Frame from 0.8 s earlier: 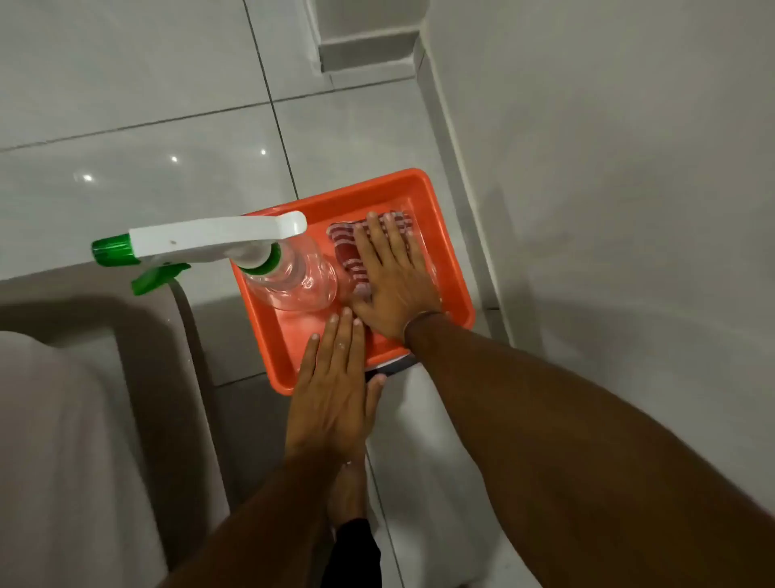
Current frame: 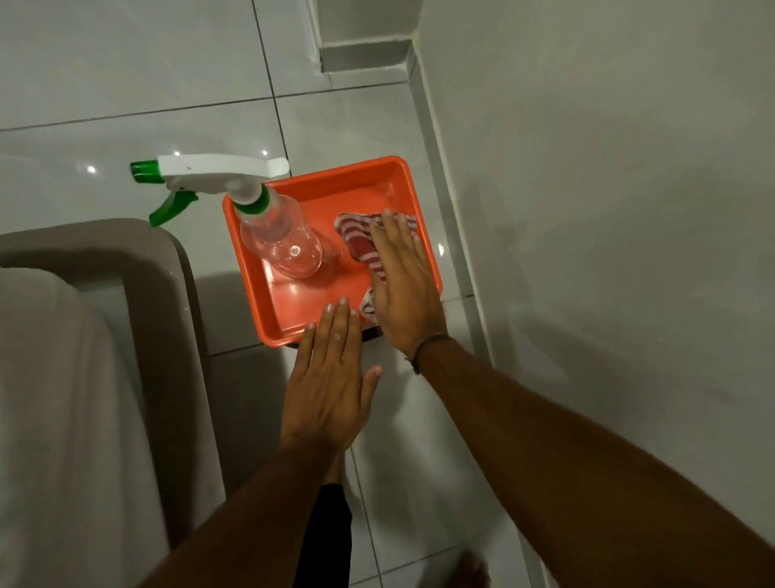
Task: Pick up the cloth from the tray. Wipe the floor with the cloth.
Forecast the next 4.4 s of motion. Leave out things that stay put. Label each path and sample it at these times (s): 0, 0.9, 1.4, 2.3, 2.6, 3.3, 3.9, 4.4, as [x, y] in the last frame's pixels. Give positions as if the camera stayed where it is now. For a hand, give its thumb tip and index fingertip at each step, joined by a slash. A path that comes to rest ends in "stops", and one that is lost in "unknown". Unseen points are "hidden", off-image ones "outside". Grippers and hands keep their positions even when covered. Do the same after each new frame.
red and white striped cloth: [375, 252] [453, 478] [452, 420] [466, 413] [478, 456] [476, 446] [479, 466] [470, 421]
left hand: [373, 360]/[348, 311] [442, 522]/[419, 482] [428, 450]/[410, 420] stops
right hand: [375, 268]/[381, 224] [448, 493]/[459, 459] [436, 433]/[449, 407] [459, 428]/[468, 402] [470, 467]/[482, 441] [465, 450]/[474, 425] [471, 478]/[484, 454] [462, 431]/[473, 407]

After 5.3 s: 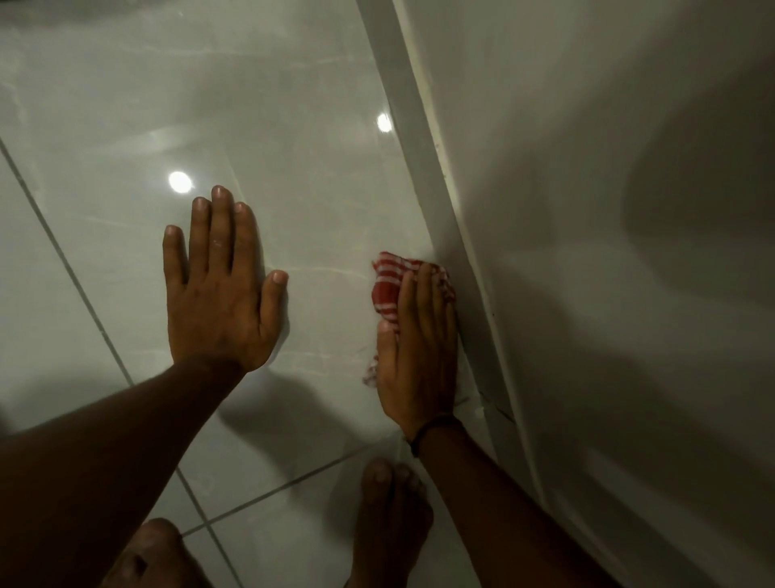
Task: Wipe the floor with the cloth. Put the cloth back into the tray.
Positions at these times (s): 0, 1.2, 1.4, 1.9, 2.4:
red and white striped cloth: [407, 301] [449, 421] [448, 416] hidden hidden
left hand: [274, 270]/[228, 203] [271, 273]/[225, 210] [268, 320]/[215, 245] unknown
right hand: [386, 310]/[408, 264] [445, 441]/[452, 395] [446, 434]/[446, 383] unknown

